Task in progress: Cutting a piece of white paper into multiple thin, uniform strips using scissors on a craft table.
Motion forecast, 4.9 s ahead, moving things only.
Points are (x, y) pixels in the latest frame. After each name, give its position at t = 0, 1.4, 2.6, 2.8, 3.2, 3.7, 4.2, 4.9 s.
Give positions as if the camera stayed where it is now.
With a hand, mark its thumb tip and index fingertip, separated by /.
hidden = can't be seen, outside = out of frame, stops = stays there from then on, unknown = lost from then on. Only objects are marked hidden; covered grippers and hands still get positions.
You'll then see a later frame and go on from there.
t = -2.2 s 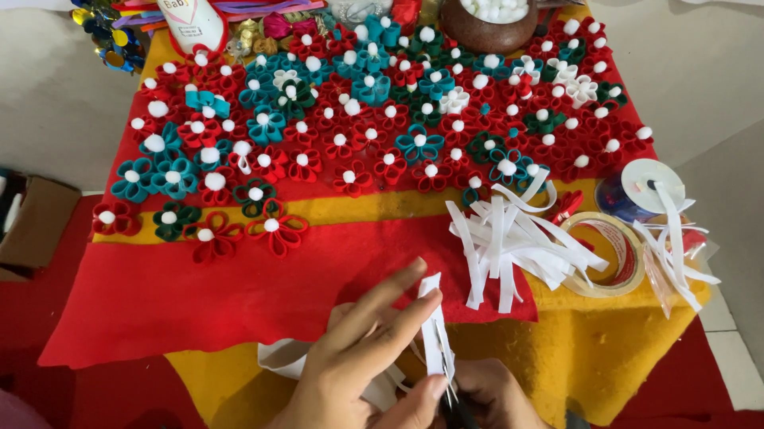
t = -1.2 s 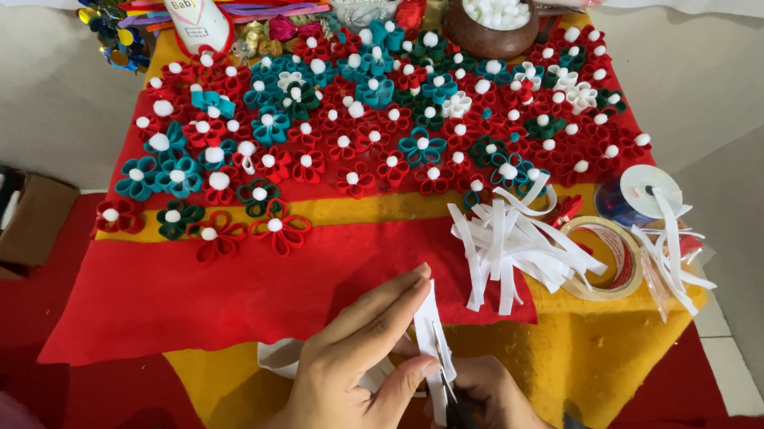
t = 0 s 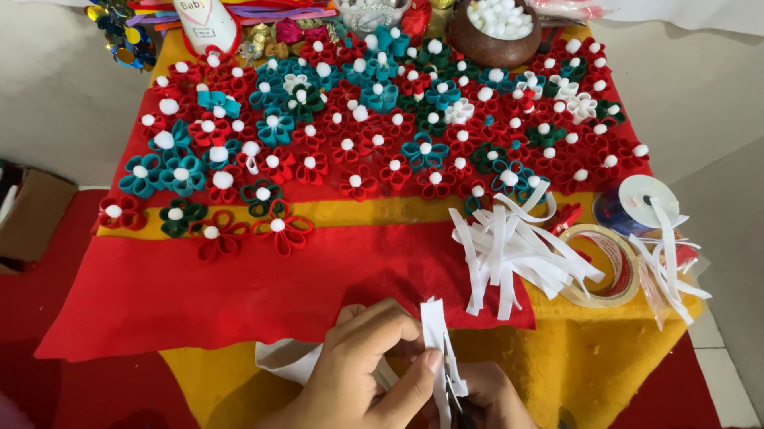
black-handled scissors: (451, 394) (446, 396) (440, 382) stops
left hand: (435, 354)/(413, 358) (428, 341)/(418, 355) (420, 320)/(398, 343) (419, 320)/(398, 343) (423, 338)/(410, 350) (416, 335)/(399, 356) (417, 334)/(401, 350) (420, 329)/(404, 344)
right hand: (429, 424)/(426, 376) (437, 418)/(441, 417) (403, 399)/(437, 405) (412, 400)/(428, 379) (406, 389)/(421, 402) (407, 404)/(428, 409) (412, 404)/(425, 409) (409, 401)/(428, 398)

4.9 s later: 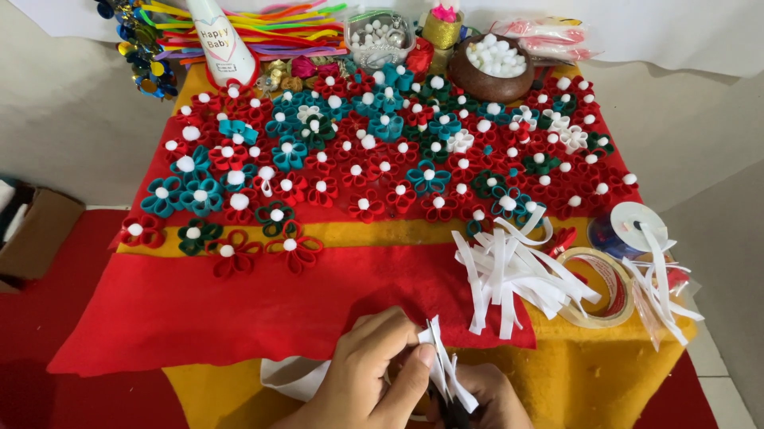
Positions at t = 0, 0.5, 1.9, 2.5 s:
black-handled scissors: (449, 400) (449, 392) (389, 259) (389, 259)
white paper strip: (434, 368) (429, 362) (380, 306) (357, 300)
left hand: (429, 346)/(414, 362) (417, 337)/(405, 358) (387, 325)/(360, 270) (365, 312)/(309, 255)
right hand: (417, 420)/(435, 418) (433, 422)/(440, 419) (404, 331)/(399, 325) (436, 398)/(455, 397)

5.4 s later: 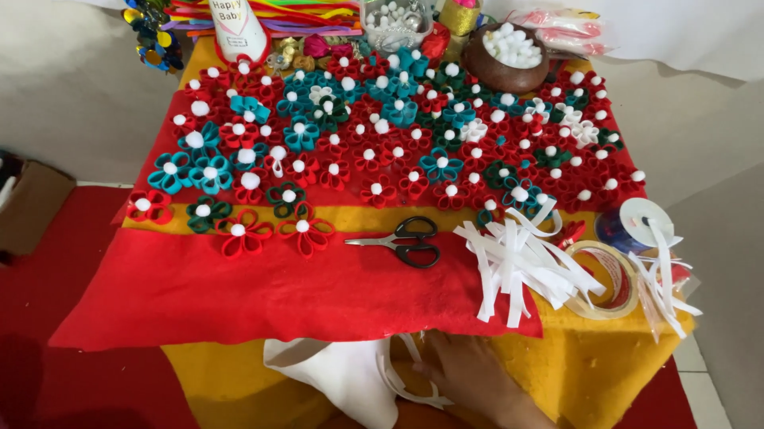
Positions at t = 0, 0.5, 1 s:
large white sheet: (341, 377) (361, 375) (386, 358)
right hand: (420, 368)/(423, 330) (443, 373)/(439, 333) (428, 387)/(416, 377)

